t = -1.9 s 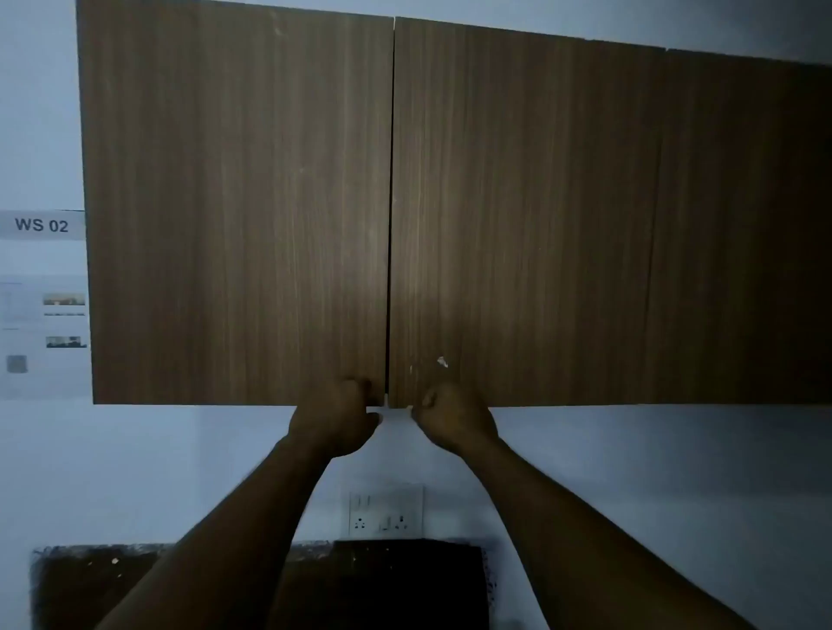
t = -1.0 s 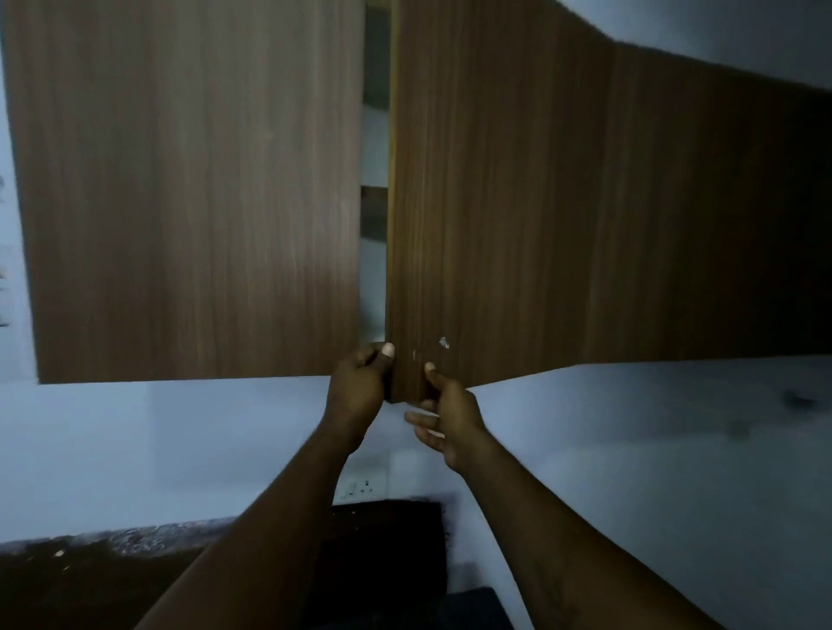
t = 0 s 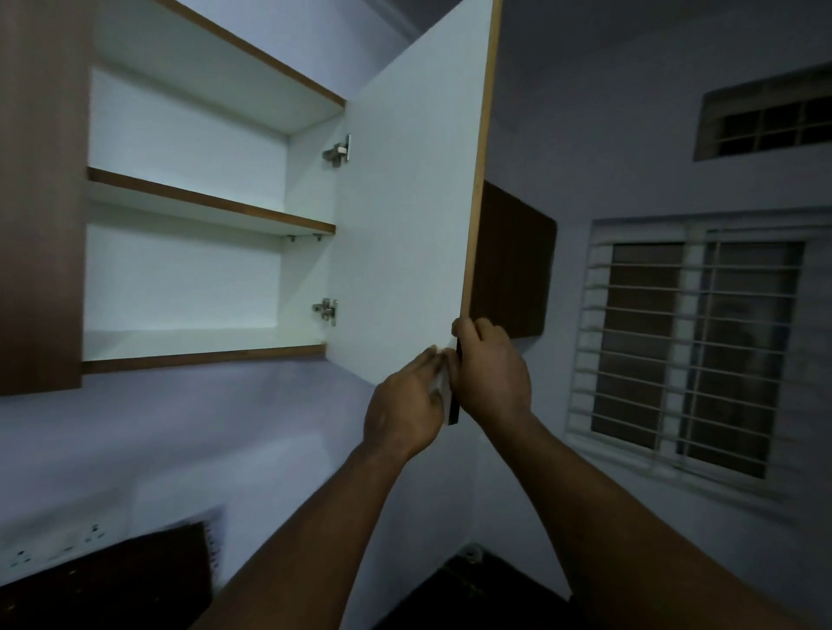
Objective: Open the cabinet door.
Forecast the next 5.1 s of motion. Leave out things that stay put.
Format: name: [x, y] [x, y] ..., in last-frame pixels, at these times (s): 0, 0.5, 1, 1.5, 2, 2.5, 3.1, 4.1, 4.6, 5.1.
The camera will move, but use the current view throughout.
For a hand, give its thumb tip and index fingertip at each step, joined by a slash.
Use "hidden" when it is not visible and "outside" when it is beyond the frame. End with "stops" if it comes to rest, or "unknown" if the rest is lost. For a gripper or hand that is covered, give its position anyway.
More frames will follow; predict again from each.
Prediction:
wooden cabinet door with white inside: [410, 208] [437, 226] [350, 289] stops
wooden cabinet door with white inside: [42, 195] [42, 195] [42, 195] [42, 195] outside outside outside hidden hidden hidden
left hand: [441, 380]/[438, 345] [451, 408]/[465, 358] [375, 400]/[375, 365] [153, 376]/[153, 378] [91, 378]/[79, 352] [73, 368]/[85, 354] outside unknown
right hand: [450, 351]/[455, 330] [515, 382]/[512, 356] [417, 349]/[425, 354] [258, 388]/[256, 395] [111, 397]/[109, 391] [61, 414]/[71, 409] outside unknown

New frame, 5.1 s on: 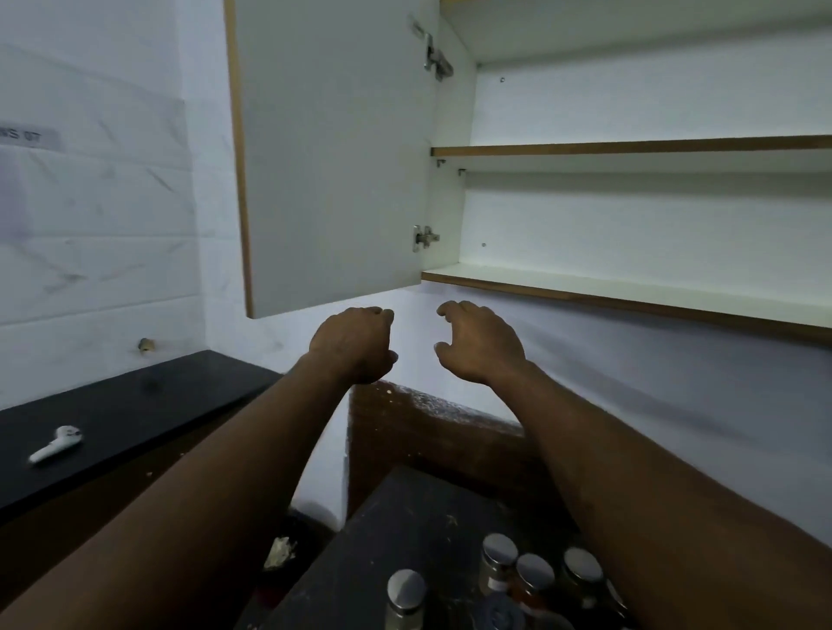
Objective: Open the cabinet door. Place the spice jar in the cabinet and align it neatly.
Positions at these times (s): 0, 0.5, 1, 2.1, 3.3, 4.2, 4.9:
grey-lidded jar of tan powder: hidden hidden outside outside [762, 380] outside outside
left hand: [393, 351]/[383, 320] [535, 379]/[525, 327] [637, 405]/[627, 362] outside [767, 423]/[737, 369] outside/[815, 281] outside
right hand: [440, 344]/[440, 307] [603, 371]/[609, 334] [671, 405]/[678, 374] outside [770, 409]/outside outside outside

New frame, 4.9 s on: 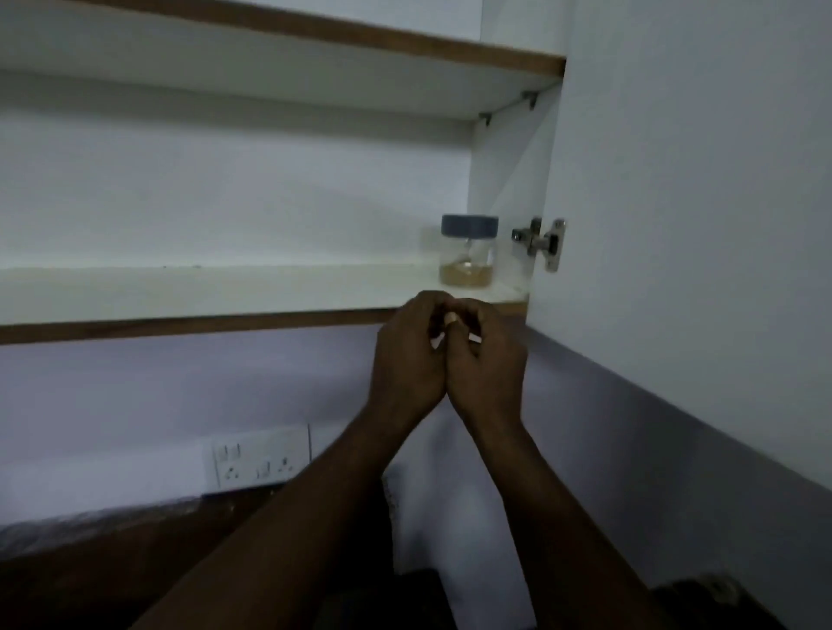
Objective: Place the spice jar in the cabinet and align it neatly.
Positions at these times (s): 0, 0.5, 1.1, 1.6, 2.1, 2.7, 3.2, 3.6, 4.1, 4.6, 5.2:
grey-lidded jar of tan powder: outside outside outside outside [371, 417] [390, 253] [408, 249] stops
left hand: [457, 327]/[454, 306] outside outside outside [368, 444]/[330, 379] [393, 265]/[357, 228] [410, 260]/[373, 271] [361, 306]/[365, 296] outside outside outside
right hand: [458, 317]/[450, 304] outside outside outside [354, 473]/[413, 394] [384, 261]/[412, 242] [421, 264]/[433, 273] [374, 308]/[369, 306] outside outside outside

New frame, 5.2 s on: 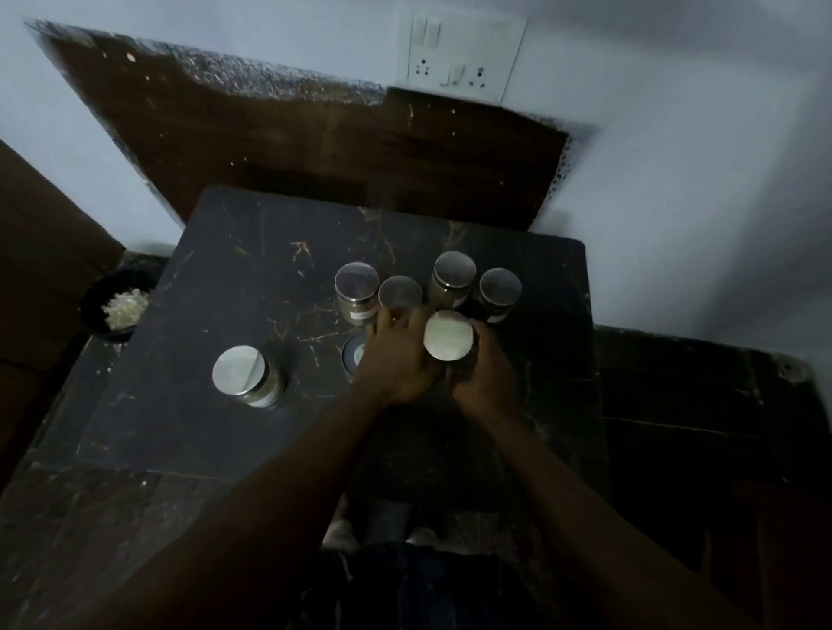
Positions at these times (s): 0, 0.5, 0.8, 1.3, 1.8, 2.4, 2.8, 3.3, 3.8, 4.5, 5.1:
steel-lidded jar with a little dark spice: [449, 344] [657, 6] hidden outside outside outside stops
grey-lidded labelled jar of dark spice: [355, 355] [355, 355] [355, 355] [355, 355] [355, 355] [355, 355] [355, 355] [372, 352] [372, 359] [416, 9] hidden
left hand: [448, 366]/[435, 315] [678, 6]/outside unknown
right hand: [444, 367]/[468, 322] [602, 78]/outside unknown

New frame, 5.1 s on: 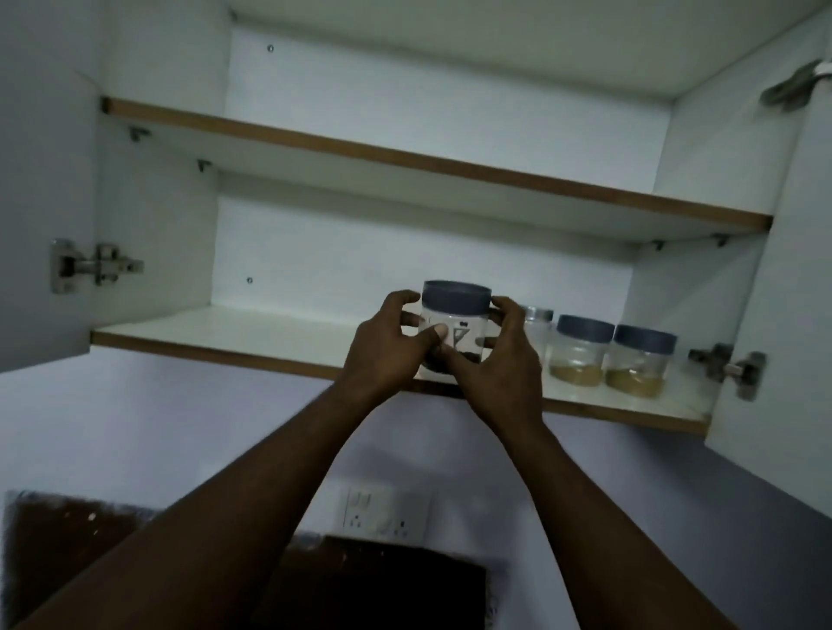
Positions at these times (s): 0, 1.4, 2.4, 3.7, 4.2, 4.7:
grey-lidded labelled jar of dark spice: [454, 326] [472, 329] stops
steel-lidded jar of greenish spice: hidden hidden outside [322, 316] [395, 320] [403, 320]
left hand: [442, 323]/[420, 291] [319, 564]/[330, 557] outside [340, 318]/[307, 284] [411, 317]/[378, 298] [413, 319]/[373, 303]
right hand: [433, 338]/[491, 297] [338, 587]/[334, 579] outside [317, 341]/[368, 293] [406, 320]/[419, 315] [417, 325]/[432, 308]

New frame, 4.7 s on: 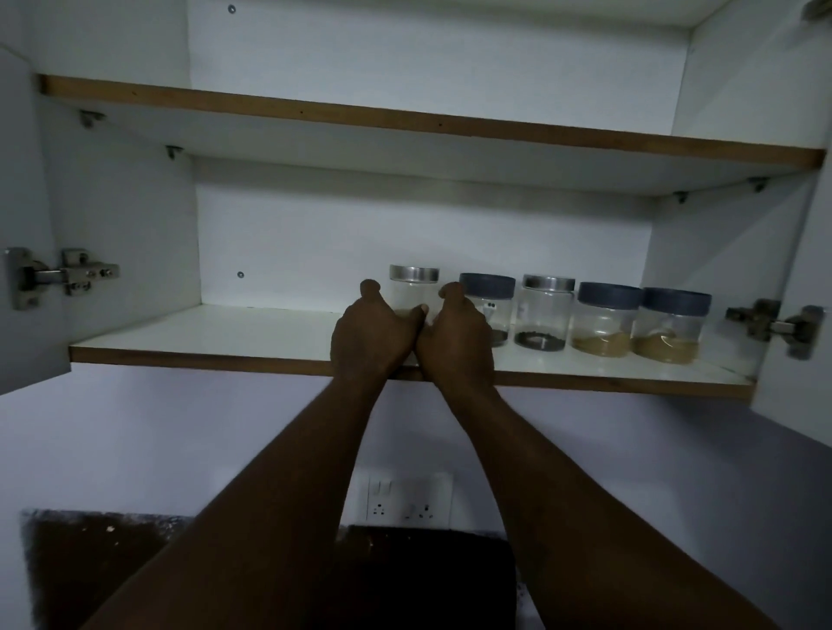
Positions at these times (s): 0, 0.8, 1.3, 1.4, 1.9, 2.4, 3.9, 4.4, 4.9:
steel-lidded jar of orange-red powder: outside outside outside outside outside [312, 520] [336, 301] hidden hidden
left hand: [424, 306]/[377, 291] outside outside outside outside [316, 533]/[290, 462] [348, 327]/[319, 305] outside outside
right hand: [428, 312]/[443, 291] outside outside outside outside [289, 574]/[352, 483] [347, 335]/[352, 312] outside outside

